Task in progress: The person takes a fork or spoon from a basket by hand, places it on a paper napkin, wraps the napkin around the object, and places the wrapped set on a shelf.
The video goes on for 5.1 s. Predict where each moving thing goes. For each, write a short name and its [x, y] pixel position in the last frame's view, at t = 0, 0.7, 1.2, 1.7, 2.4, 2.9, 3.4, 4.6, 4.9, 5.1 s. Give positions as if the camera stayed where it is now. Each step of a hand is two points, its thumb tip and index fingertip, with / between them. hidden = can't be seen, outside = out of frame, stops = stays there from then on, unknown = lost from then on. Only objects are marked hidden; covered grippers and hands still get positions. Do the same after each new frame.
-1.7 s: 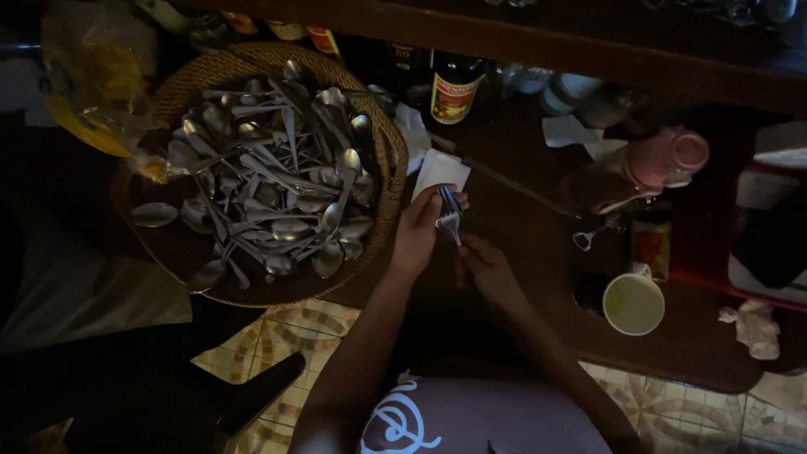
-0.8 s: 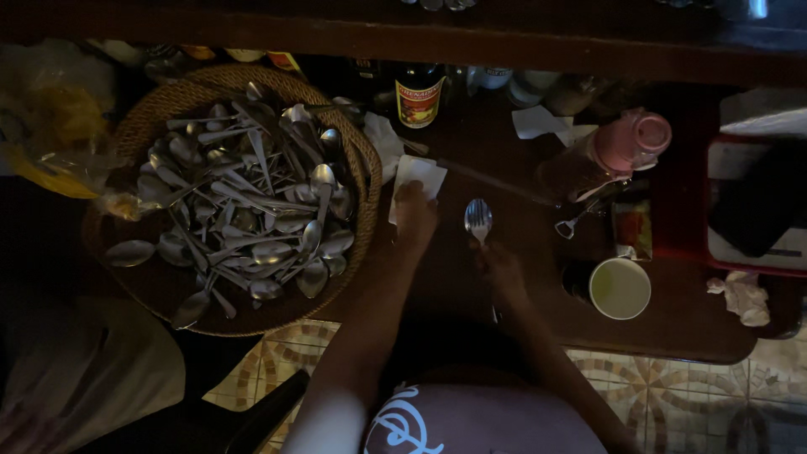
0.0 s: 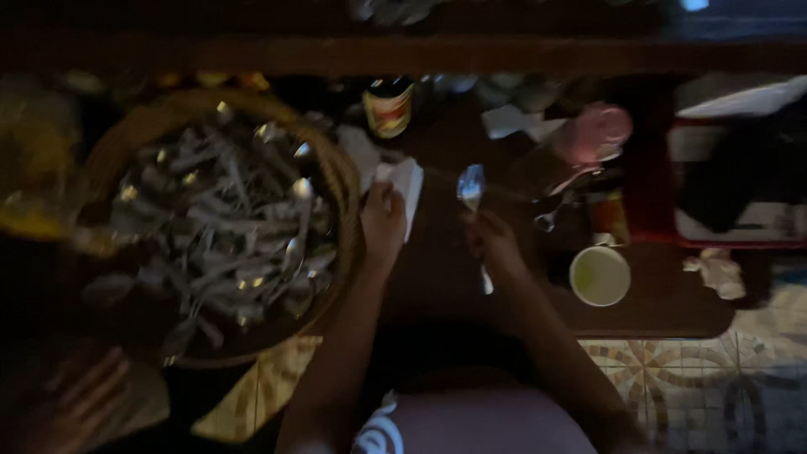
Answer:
nested metal fork and spoon: [473, 208] [528, 193] [572, 187] [560, 186] [552, 185] [519, 187] [515, 177] [532, 190] [511, 211] [470, 233]
white paper napkin: [400, 193] [497, 207] [547, 207] [529, 214] [524, 216] [501, 259] [497, 252] [469, 241] [486, 264] [459, 257]
white paper napkin: hidden [396, 180] [395, 179] [399, 184] [407, 186] [479, 173] [482, 191] [454, 202] [471, 227] [451, 226]
left hand: [395, 191]/[391, 184] [414, 187]/[417, 185] [409, 187]/[404, 182] [408, 190]/[407, 182] [403, 175]/[400, 170] [456, 178]/[460, 167] [465, 197]/[474, 198] [438, 205]/[426, 194] [456, 225]/[458, 224] [431, 222]/[424, 213]
right hand: [468, 217]/[465, 219] [516, 200]/[511, 195] [553, 205]/[552, 199] [547, 205]/[545, 192] [544, 197]/[545, 179] [504, 247]/[511, 228] [495, 210]/[505, 202] [535, 211]/[527, 202] [516, 229]/[507, 223] [481, 244]/[478, 237]

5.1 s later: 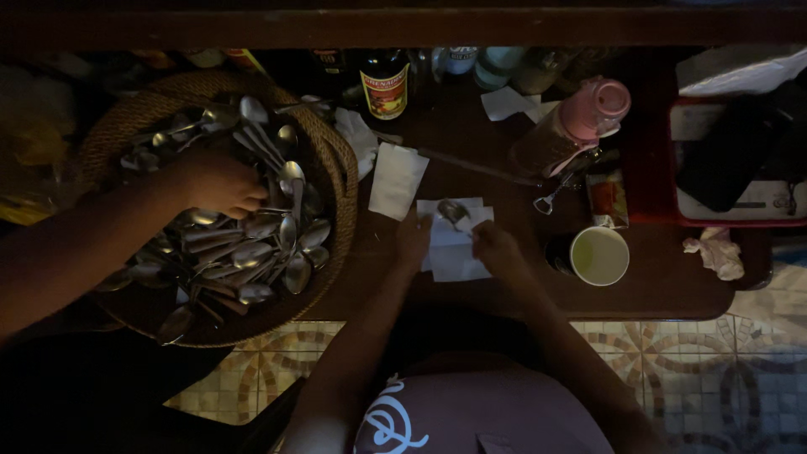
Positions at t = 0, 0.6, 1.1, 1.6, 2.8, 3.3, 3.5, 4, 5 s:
nested metal fork and spoon: [468, 228] [459, 236] [467, 242] [471, 246] [475, 248] [479, 224] [496, 242] [471, 236] [470, 180]
white paper napkin: [456, 252] [455, 250] [453, 249] [456, 250] [458, 245] [464, 218] [483, 217] [469, 243] [493, 154]
white paper napkin: [449, 221] [454, 218] [459, 216] [461, 217] [456, 235] [458, 207] [477, 205] [480, 231] [496, 147]
left hand: [429, 216]/[422, 207] [422, 214]/[420, 202] [430, 240]/[437, 233] [432, 235]/[432, 227] [440, 224]/[444, 224] [436, 192]/[437, 168] [461, 184]/[468, 138] [467, 194]/[484, 140] [464, 193]/[472, 154]
right hand: [479, 240]/[477, 233] [466, 244]/[455, 234] [466, 254]/[454, 224] [469, 249]/[447, 237] [466, 254]/[452, 236] [496, 243]/[496, 233] [533, 184]/[534, 177] [460, 212]/[447, 142] [486, 135]/[473, 104]

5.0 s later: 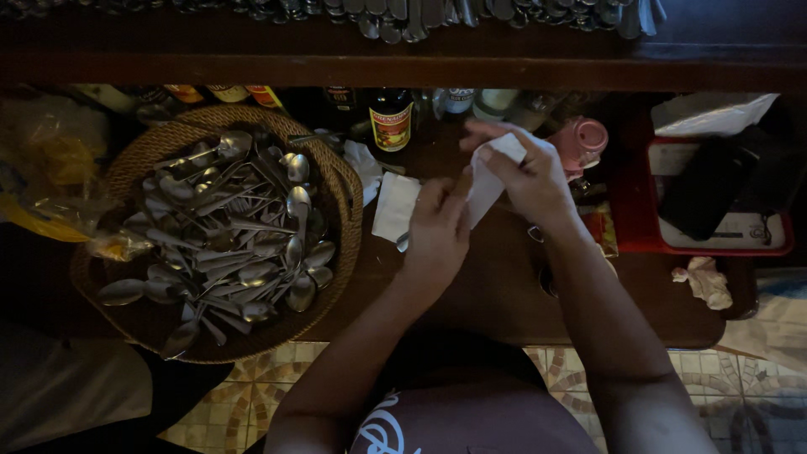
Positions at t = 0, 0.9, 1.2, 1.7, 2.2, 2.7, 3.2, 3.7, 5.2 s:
nested metal fork and spoon: [469, 197] [484, 212] [494, 247] [498, 241] [457, 182] [450, 184] [443, 184] [460, 186] [521, 198]
white paper napkin: [489, 174] [505, 189] [507, 203] [509, 197] [417, 141] [426, 134] [420, 131] [443, 125] [545, 148]
white paper napkin: [492, 168] [508, 184] [508, 197] [510, 190] [413, 136] [425, 130] [418, 129] [442, 122] [546, 146]
left hand: [463, 209]/[470, 173] [485, 214]/[477, 202] [498, 231]/[510, 212] [512, 247]/[519, 231] [451, 162]/[450, 156] [449, 188]/[462, 176] [455, 183]/[462, 177] [466, 190]/[478, 180] [493, 260]/[487, 256]
right hand: [482, 156]/[471, 130] [501, 149]/[481, 127] [550, 180]/[514, 171] [507, 144]/[482, 103] [487, 205]/[487, 188] [482, 223]/[474, 214] [479, 235]/[454, 236] [480, 234]/[467, 236] [518, 189]/[505, 199]

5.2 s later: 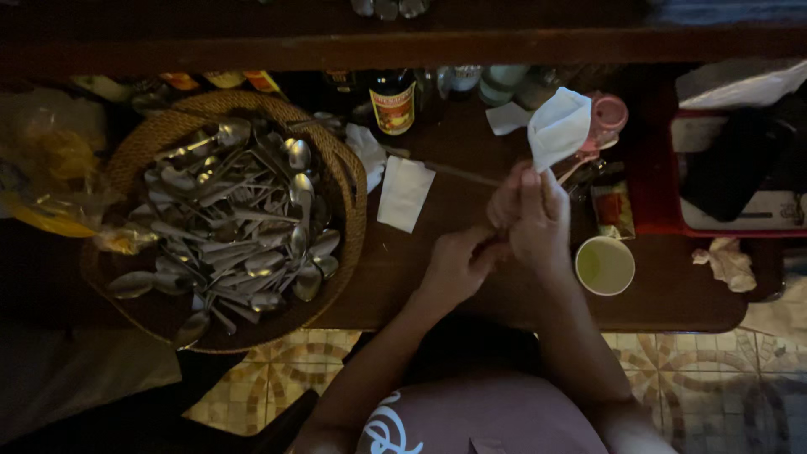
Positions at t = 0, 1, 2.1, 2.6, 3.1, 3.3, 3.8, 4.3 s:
nested metal fork and spoon: [532, 183] [515, 161] [580, 127] hidden hidden hidden hidden hidden
white paper napkin: [559, 129] [531, 93] [597, 49] hidden hidden hidden hidden hidden
white paper napkin: [560, 126] [531, 89] [597, 45] hidden hidden hidden hidden hidden
white paper napkin: [405, 193] [405, 193] [410, 190] [411, 187] [413, 183] [411, 186] [444, 208] [451, 230]
left hand: [503, 248]/[497, 244] [501, 253]/[503, 253] [425, 206]/[414, 192] [426, 202]/[415, 190] [415, 192]/[415, 193] [410, 190]/[409, 190] [447, 239]/[449, 233] [450, 262]/[450, 257]
right hand: [528, 174]/[514, 185] [524, 168]/[495, 176] [576, 122]/[553, 147] unknown

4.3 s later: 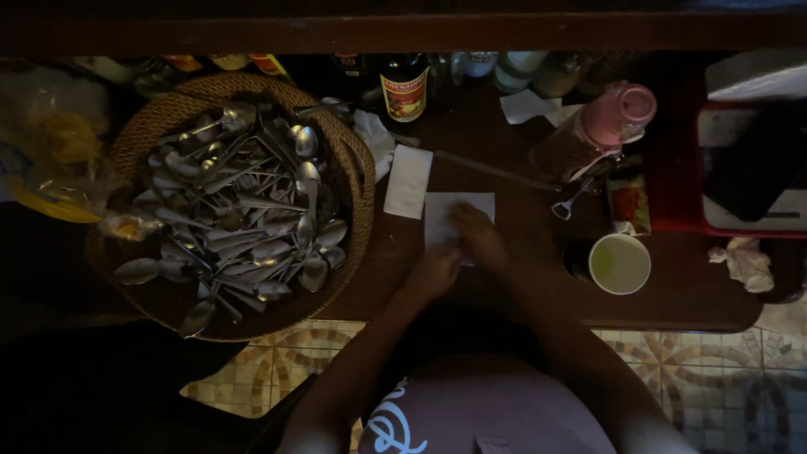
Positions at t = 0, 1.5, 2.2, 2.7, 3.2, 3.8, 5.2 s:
white paper napkin: [407, 182] [415, 161] [423, 161] [458, 219] [467, 225] stops
left hand: [455, 256]/[455, 251] [424, 180]/[411, 162] [427, 183]/[422, 174] [437, 213]/[438, 209] [436, 223]/[430, 216] [438, 233]/[435, 219] [446, 251]/[437, 226]
right hand: [460, 233]/[450, 219] [456, 233]/[442, 208] [455, 240]/[442, 221] [483, 203]/[479, 188] [482, 224]/[491, 220] [478, 224]/[487, 224] [445, 237]/[442, 205]

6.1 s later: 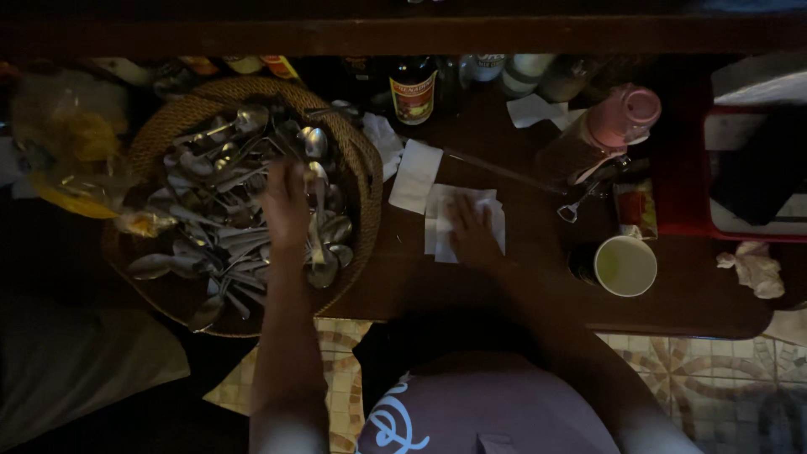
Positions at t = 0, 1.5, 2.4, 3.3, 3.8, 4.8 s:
metal spoon: hidden [478, 224] [468, 228] [459, 222] [460, 227] [469, 233]
bunch of metal forks: hidden hidden hidden [197, 186] [235, 195] [285, 194]
left hand: [305, 175]/[305, 170] [393, 209]/[393, 201] [259, 181]/[224, 170] [147, 174]/[137, 171] [198, 155]/[192, 154] [272, 145]/[268, 143]
right hand: [449, 235]/[449, 203] [485, 235]/[474, 220] [456, 233]/[445, 223] [462, 217]/[451, 208] [452, 226]/[445, 217] [388, 225]/[382, 218]

